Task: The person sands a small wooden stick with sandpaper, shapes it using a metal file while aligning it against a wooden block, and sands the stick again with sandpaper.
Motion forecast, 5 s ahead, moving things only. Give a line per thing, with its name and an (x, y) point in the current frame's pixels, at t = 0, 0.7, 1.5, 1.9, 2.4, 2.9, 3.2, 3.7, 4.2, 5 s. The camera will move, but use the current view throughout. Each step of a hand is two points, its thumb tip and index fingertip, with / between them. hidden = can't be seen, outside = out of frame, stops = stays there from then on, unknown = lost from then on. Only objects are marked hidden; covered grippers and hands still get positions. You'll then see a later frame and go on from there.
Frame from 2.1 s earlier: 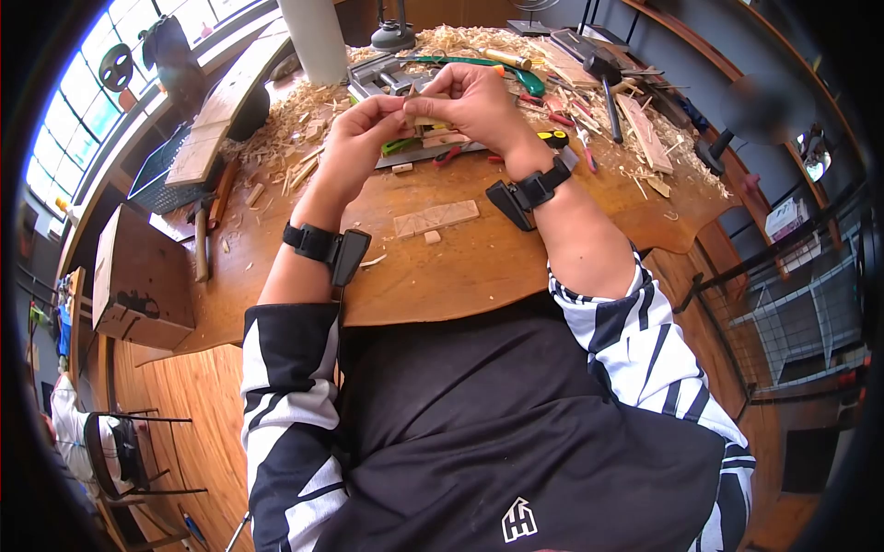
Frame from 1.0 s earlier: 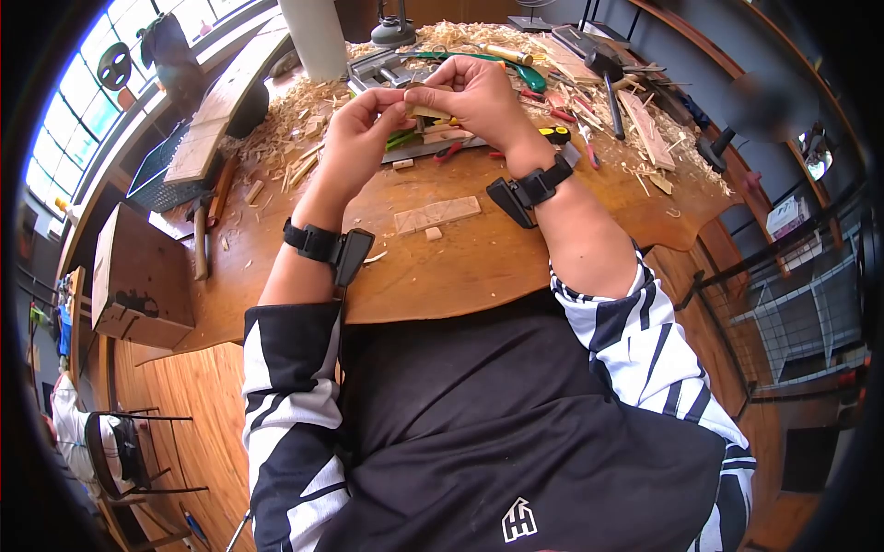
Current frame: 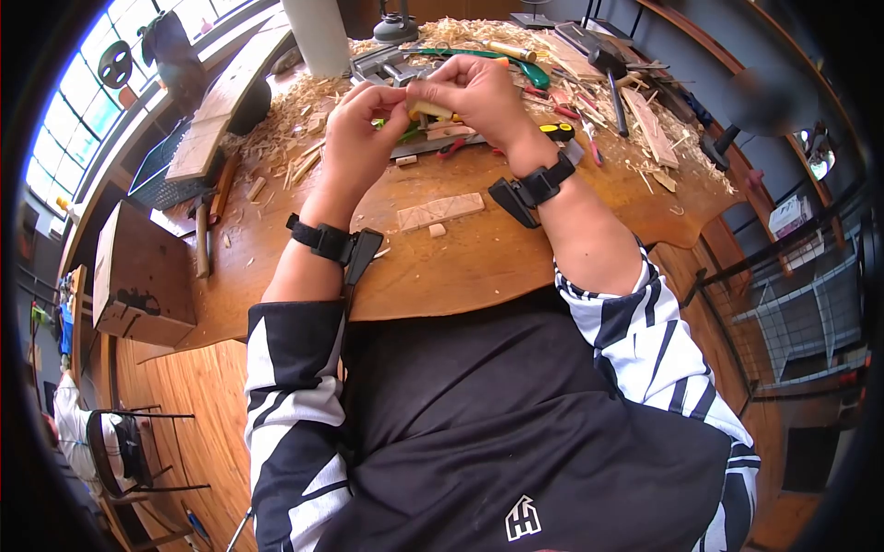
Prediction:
yellow-brown sandpaper piece: (430, 108) (434, 95) (431, 106) (448, 68) (422, 100) (426, 105) (422, 107) (425, 98) (430, 90) (423, 115)
left hand: (404, 104)/(404, 97) (408, 108)/(406, 100) (407, 107)/(380, 85) stops
right hand: (411, 91)/(424, 92) (417, 79)/(429, 81) (416, 84)/(428, 89) (442, 55)/(454, 65) (414, 78)/(428, 82) (415, 81)/(428, 89) (412, 81)/(428, 96) (411, 81)/(429, 96) (414, 77)/(432, 91) (408, 89)/(423, 101)

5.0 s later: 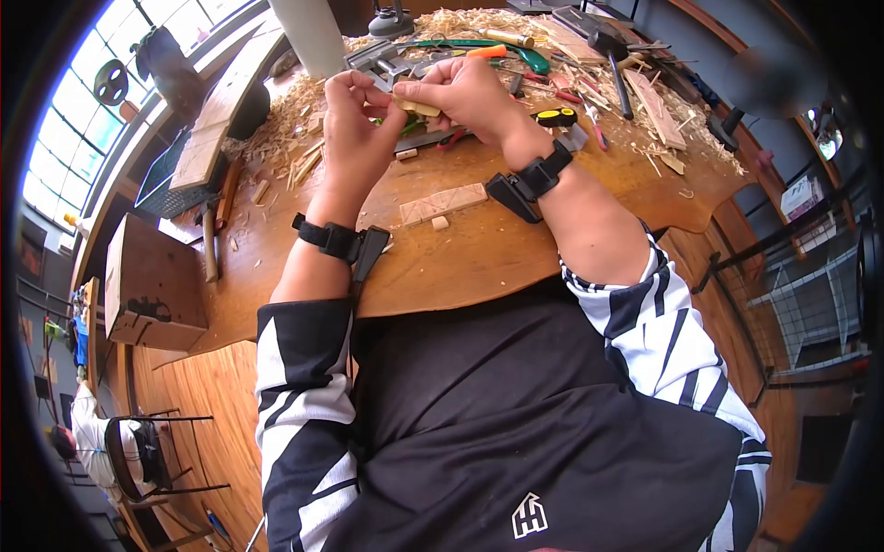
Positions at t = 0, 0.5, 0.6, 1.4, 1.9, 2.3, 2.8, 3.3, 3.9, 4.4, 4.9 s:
yellow-brown sandpaper piece: (418, 108) (426, 89) (446, 47) (428, 79) (431, 79) (429, 101) (428, 105) (426, 102) (425, 107) (423, 104) (424, 113)
left hand: (399, 100)/(368, 81) (400, 97)/(370, 81) (398, 92)/(368, 79) (398, 94)/(392, 77) (399, 96)/(407, 83) (397, 97)/(408, 82) (393, 101)/(405, 87) (393, 100)/(405, 86) (397, 99)/(410, 78) (388, 83)/(409, 81) (391, 83)/(407, 84)
right hand: (401, 83)/(417, 94) (415, 64)/(434, 77) (433, 44)/(449, 60) (412, 61)/(431, 70) (417, 61)/(434, 69) (408, 84)/(428, 88) (406, 84)/(428, 86) (405, 85)/(437, 90) (401, 94)/(433, 97) (403, 88)/(435, 94) (401, 103)/(431, 103)

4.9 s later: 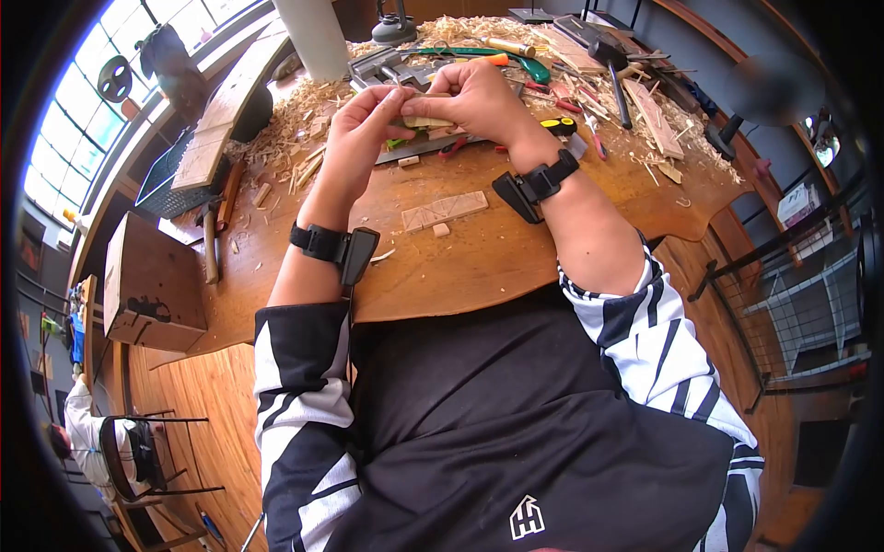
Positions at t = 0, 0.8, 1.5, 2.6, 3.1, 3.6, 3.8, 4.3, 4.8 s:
yellow-brown sandpaper piece: (427, 121) (430, 93) (428, 103) (431, 94) (430, 95) (427, 103) (424, 110) (423, 108) (409, 73)
small thin wooden stick: hidden (403, 85) (411, 102) (409, 96) (407, 95) (407, 104) (403, 100) (394, 90) (386, 80)
left hand: (396, 91)/(411, 92) (405, 107)/(408, 95) (407, 112)/(410, 101) (407, 106)/(412, 94) (406, 108)/(411, 93) (409, 112)/(413, 98) (410, 112)/(415, 98) (403, 108)/(408, 95) (387, 97)/(386, 86)
right hand: (405, 111)/(434, 111) (418, 78)/(441, 86) (408, 90)/(436, 95) (411, 81)/(439, 91) (411, 83)/(437, 91) (408, 88)/(434, 96) (406, 91)/(433, 98) (403, 94)/(426, 98) (417, 77)/(414, 71)

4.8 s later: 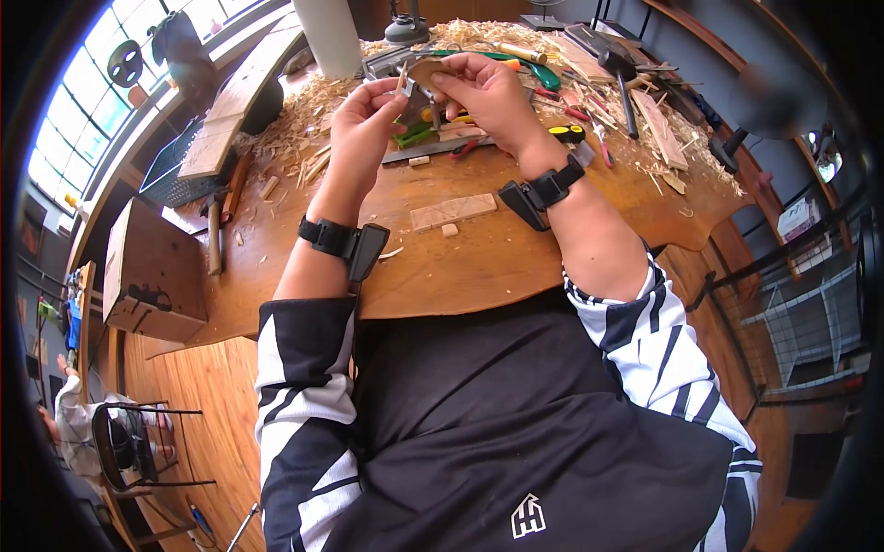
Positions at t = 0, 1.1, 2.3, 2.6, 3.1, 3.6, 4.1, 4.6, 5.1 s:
small thin wooden stick: (402, 79) (416, 107) hidden hidden (427, 101) (420, 100) (425, 98) (425, 103) (432, 97)
left hand: (402, 95)/(402, 85) (417, 109)/(419, 102) (423, 108)/(427, 106) (425, 109)/(428, 103) stops
right hand: (433, 77)/(430, 71) (422, 93)/(435, 89) (420, 96)/(439, 95) (422, 94)/(440, 94) (428, 87)/(446, 92) (424, 92)/(442, 97) (427, 85)/(446, 89) (427, 89)/(446, 95) (436, 77)/(452, 89)

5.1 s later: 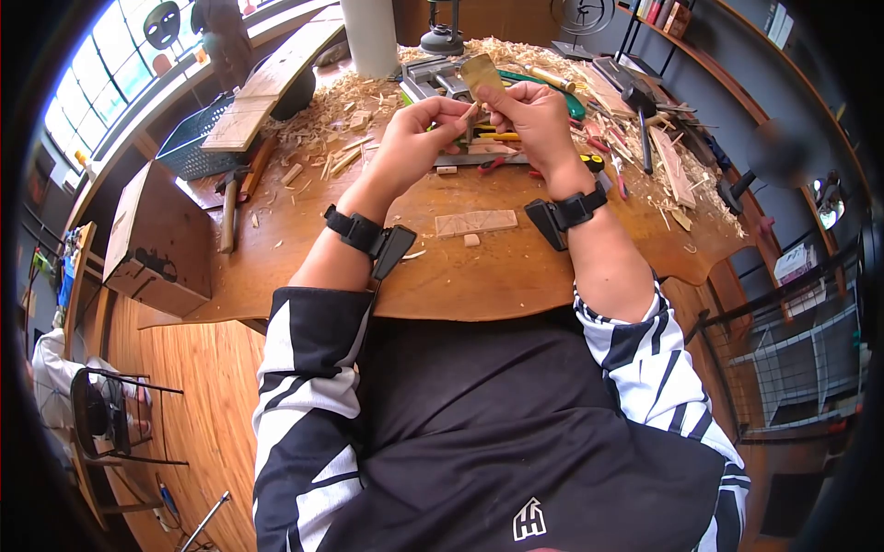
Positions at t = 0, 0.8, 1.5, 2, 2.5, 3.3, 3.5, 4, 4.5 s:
yellow-brown sandpaper piece: (481, 75) (467, 84) (465, 87) (474, 81) (463, 89) (458, 98) stops
right hand: (480, 92)/(492, 105) (471, 100)/(485, 112) (469, 100)/(484, 116) (471, 100)/(485, 115) (465, 105)/(484, 119) (460, 112)/(479, 123) stops

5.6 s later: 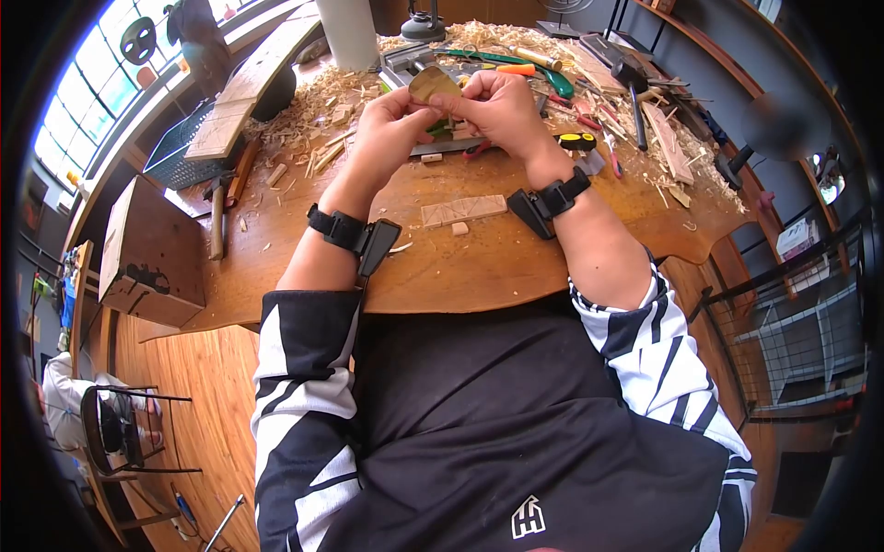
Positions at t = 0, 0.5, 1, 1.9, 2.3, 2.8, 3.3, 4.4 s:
yellow-brown sandpaper piece: (434, 86) (434, 84) (436, 78) (441, 75) (441, 75) (450, 66) (451, 66) (442, 79)
right hand: (436, 100)/(457, 107) (437, 98)/(461, 106) (439, 94)/(461, 102) (442, 91)/(455, 96) (442, 89)/(450, 97) (450, 81)/(460, 93) (448, 84)/(467, 100) (445, 89)/(462, 103)

